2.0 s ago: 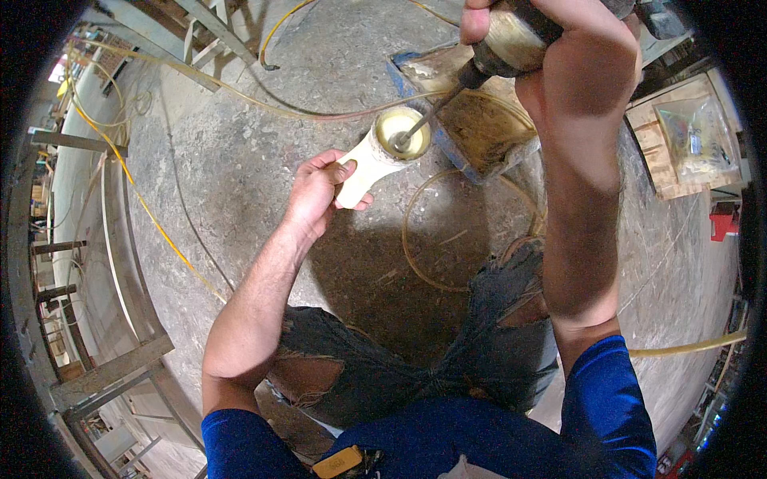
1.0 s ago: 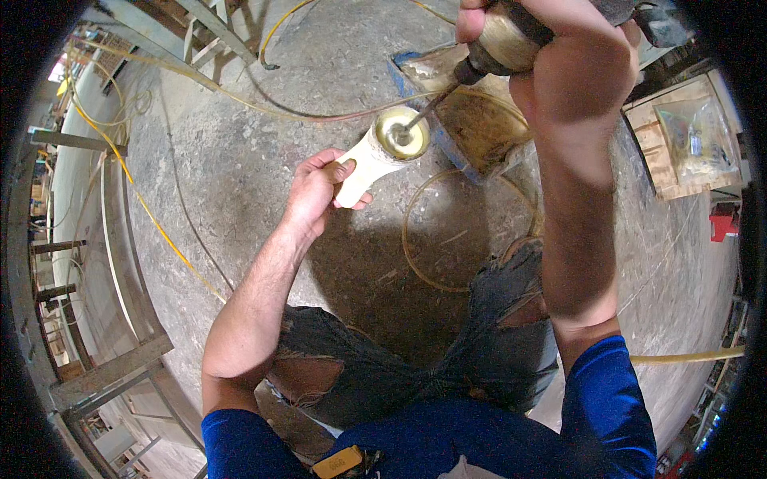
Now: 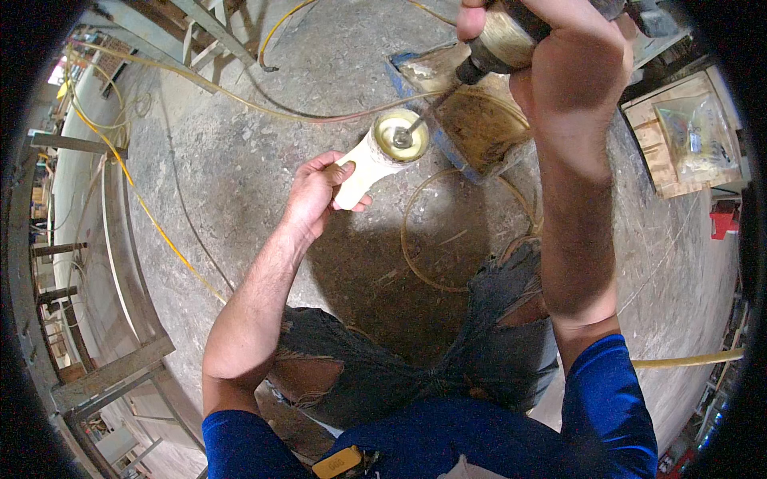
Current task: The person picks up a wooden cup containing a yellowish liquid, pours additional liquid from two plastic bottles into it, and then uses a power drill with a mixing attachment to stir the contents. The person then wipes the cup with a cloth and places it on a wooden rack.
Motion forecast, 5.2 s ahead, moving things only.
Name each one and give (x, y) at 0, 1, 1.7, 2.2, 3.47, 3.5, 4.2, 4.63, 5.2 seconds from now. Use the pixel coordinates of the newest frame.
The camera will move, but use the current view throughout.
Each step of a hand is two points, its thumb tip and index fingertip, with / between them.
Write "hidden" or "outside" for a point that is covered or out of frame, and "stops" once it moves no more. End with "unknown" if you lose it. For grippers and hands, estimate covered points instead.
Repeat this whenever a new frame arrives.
air drill with mixing attachment: (509, 35) (504, 41) (509, 40) (511, 38) (522, 44) (522, 46) (514, 42) (511, 39) (511, 45)

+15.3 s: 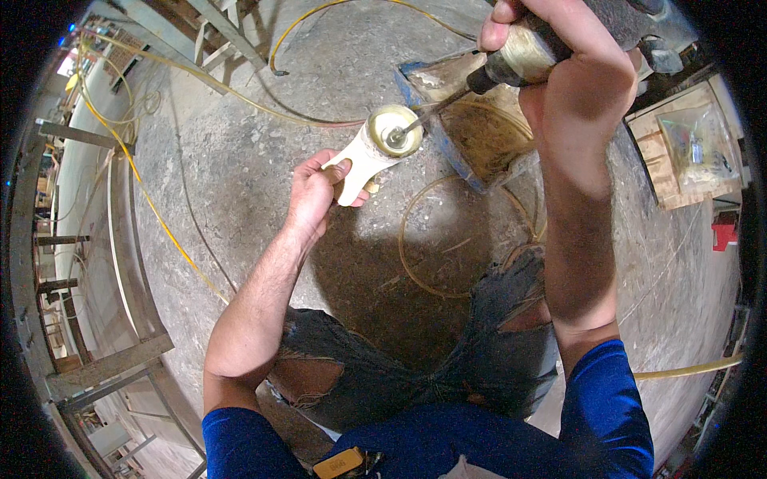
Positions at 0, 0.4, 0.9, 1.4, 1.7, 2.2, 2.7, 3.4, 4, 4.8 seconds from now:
cup with flat wooden handle: (379, 148) (382, 150) (380, 148) (382, 150) (378, 148) (378, 147) (371, 141) (361, 134) (360, 131) (352, 124)
air drill with mixing attachment: (529, 51) (525, 48) (526, 52) (524, 49) (524, 54) (550, 51) (570, 55) (597, 63) (629, 81) (605, 78)
left hand: (348, 160)/(357, 160) (351, 161)/(358, 162) (349, 160)/(356, 160) (352, 162)/(360, 162) (349, 160)/(358, 161) (347, 160)/(356, 160) (342, 158)/(351, 157) (335, 154)/(344, 152) (333, 152)/(342, 151) (326, 148)/(336, 146)

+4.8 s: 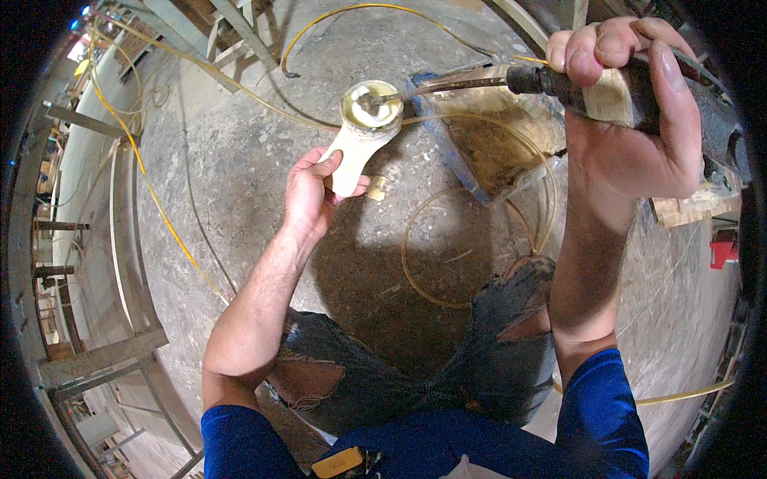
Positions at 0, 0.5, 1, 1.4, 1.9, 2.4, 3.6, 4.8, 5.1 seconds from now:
cup with flat wooden handle: (363, 129) (362, 128) (364, 131) (363, 134) (352, 133) (361, 135) (404, 134) (419, 142) (360, 129)
air drill with mixing attachment: (616, 96) (614, 86) (623, 80) (611, 75) (628, 63) (635, 67) (640, 95) (648, 135) (569, 160)
left hand: (337, 151)/(346, 150) (335, 150)/(345, 149) (338, 152)/(347, 150) (337, 153)/(346, 152) (328, 152)/(335, 152) (331, 153)/(336, 156) (369, 151)/(379, 147) (389, 156)/(398, 156) (331, 156)/(342, 153)
right hand: (675, 74)/(643, 35) (665, 61)/(647, 37) (670, 62)/(651, 39) (664, 50)/(643, 26) (610, 20)/(596, 15) (612, 16)/(603, 13) (649, 49)/(636, 39) (656, 110)/(658, 115) (586, 143)/(581, 148)

